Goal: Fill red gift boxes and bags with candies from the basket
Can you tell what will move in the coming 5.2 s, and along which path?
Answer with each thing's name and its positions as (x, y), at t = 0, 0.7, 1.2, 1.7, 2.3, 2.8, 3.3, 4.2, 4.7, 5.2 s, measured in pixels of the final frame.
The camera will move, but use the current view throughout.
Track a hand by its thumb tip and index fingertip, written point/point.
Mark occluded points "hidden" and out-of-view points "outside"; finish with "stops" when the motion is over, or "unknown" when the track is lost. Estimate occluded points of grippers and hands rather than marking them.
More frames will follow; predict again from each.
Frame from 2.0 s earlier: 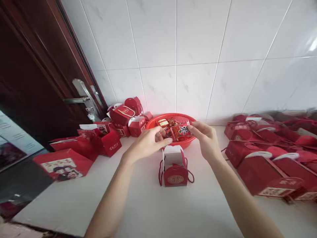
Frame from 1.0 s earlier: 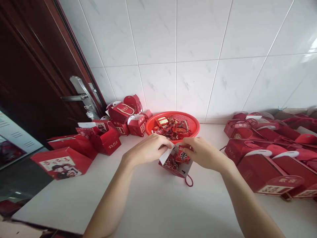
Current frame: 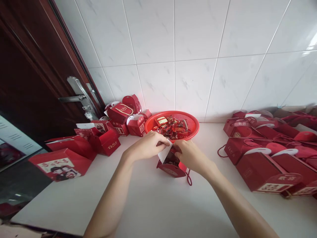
small red gift box with cord handles: (173, 164) (174, 174) (175, 174) (176, 177) (177, 181) (177, 182) (177, 178) (183, 173) (186, 171) (188, 172)
left hand: (167, 145)/(173, 148) (171, 152)/(176, 155) (165, 152)/(172, 153) (165, 153)/(172, 155) (165, 155)/(171, 157) (165, 156)/(170, 160) (167, 155)/(173, 157) (181, 161)/(184, 151) (171, 152)/(175, 157) (179, 147)/(183, 153)
right hand: (181, 153)/(176, 154) (182, 171)/(178, 176) (185, 165)/(183, 166) (180, 168)/(178, 171) (182, 175)/(182, 179) (182, 173)/(184, 177) (189, 167)/(195, 169) (189, 164)/(189, 150) (191, 163)/(191, 157) (193, 163)/(193, 154)

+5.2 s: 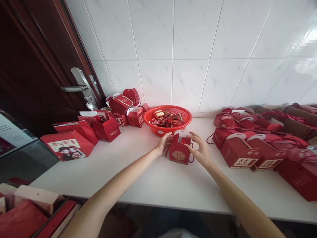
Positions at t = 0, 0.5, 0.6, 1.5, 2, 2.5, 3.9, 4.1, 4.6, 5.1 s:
left hand: (174, 133)/(177, 139) (186, 143)/(186, 137) (185, 141)/(185, 137) (177, 137)/(178, 135) (179, 139)/(180, 136) (172, 133)/(174, 135) (178, 142)/(176, 139) (176, 138)/(175, 137) (167, 144)/(170, 138) (177, 131)/(184, 123)
right hand: (184, 144)/(185, 138) (186, 142)/(186, 138) (187, 141)/(186, 138) (185, 142)/(185, 140) (187, 140)/(186, 140) (184, 144)/(184, 139) (190, 129)/(191, 134) (178, 137)/(181, 139) (178, 137)/(181, 139) (180, 129)/(183, 130)

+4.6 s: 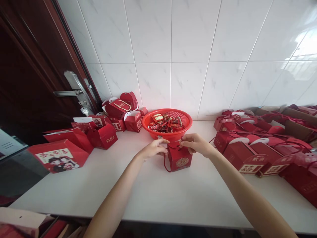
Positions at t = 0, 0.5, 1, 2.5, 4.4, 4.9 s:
small red gift box with cord handles: (179, 157) (183, 154) (187, 154) (187, 153) (314, 124) (305, 126)
left hand: (168, 152)/(170, 145) (178, 139)/(185, 129) (183, 134)/(188, 129) (186, 150)/(182, 147) (190, 165)/(193, 168) (190, 164)/(193, 168)
right hand: (179, 144)/(182, 146) (182, 136)/(185, 136) (185, 137)/(186, 137) (184, 138)/(187, 138) outside unknown

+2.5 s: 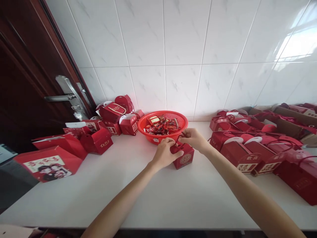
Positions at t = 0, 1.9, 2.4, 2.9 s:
small red gift box with cord handles: (183, 155) (303, 122) (295, 125) (288, 127)
left hand: (182, 152)/(178, 149) (187, 167)/(190, 171) stops
right hand: (179, 140)/(183, 140) (305, 99)/(305, 98) unknown

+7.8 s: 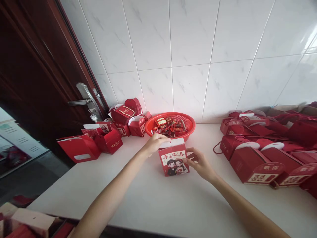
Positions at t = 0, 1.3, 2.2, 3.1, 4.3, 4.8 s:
red gift bag with cartoon wedding couple: (174, 159) (172, 160) (178, 148) stops
red candy packet with round white logo: hidden hidden hidden (161, 123) (207, 145) (210, 143)
right hand: (182, 158)/(182, 154) (185, 164)/(177, 153) (190, 165)/(184, 155) (190, 163)/(185, 159) (209, 144)/(204, 146) (211, 141)/(210, 143)

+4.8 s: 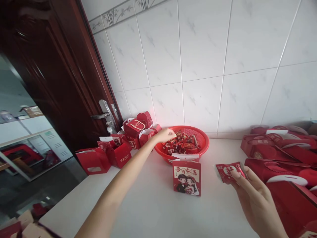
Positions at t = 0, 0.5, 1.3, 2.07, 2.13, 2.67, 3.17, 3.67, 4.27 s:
red candy packet with round white logo: (230, 172) (224, 177) (221, 180) (220, 179) (220, 180) (220, 177) (222, 178) (224, 175) (231, 182)
red and white candy packet: hidden hidden hidden (174, 138) (175, 138) (181, 136) (183, 133) (219, 158) (221, 163)
left hand: (176, 137)/(174, 140) (175, 154)/(173, 150) (174, 155)/(178, 149) (175, 141)/(178, 131) (175, 140)/(178, 131) (174, 135)/(177, 133) (182, 131)/(180, 133) (207, 155)/(216, 159) (221, 167)/(223, 159)
right hand: (232, 170)/(230, 171) (225, 173)/(221, 168) (221, 174)/(218, 177) (219, 175)/(217, 178) (219, 175)/(217, 177) (221, 172)/(216, 171) (223, 172)/(218, 172) (230, 170)/(220, 166) (232, 172)/(222, 164)

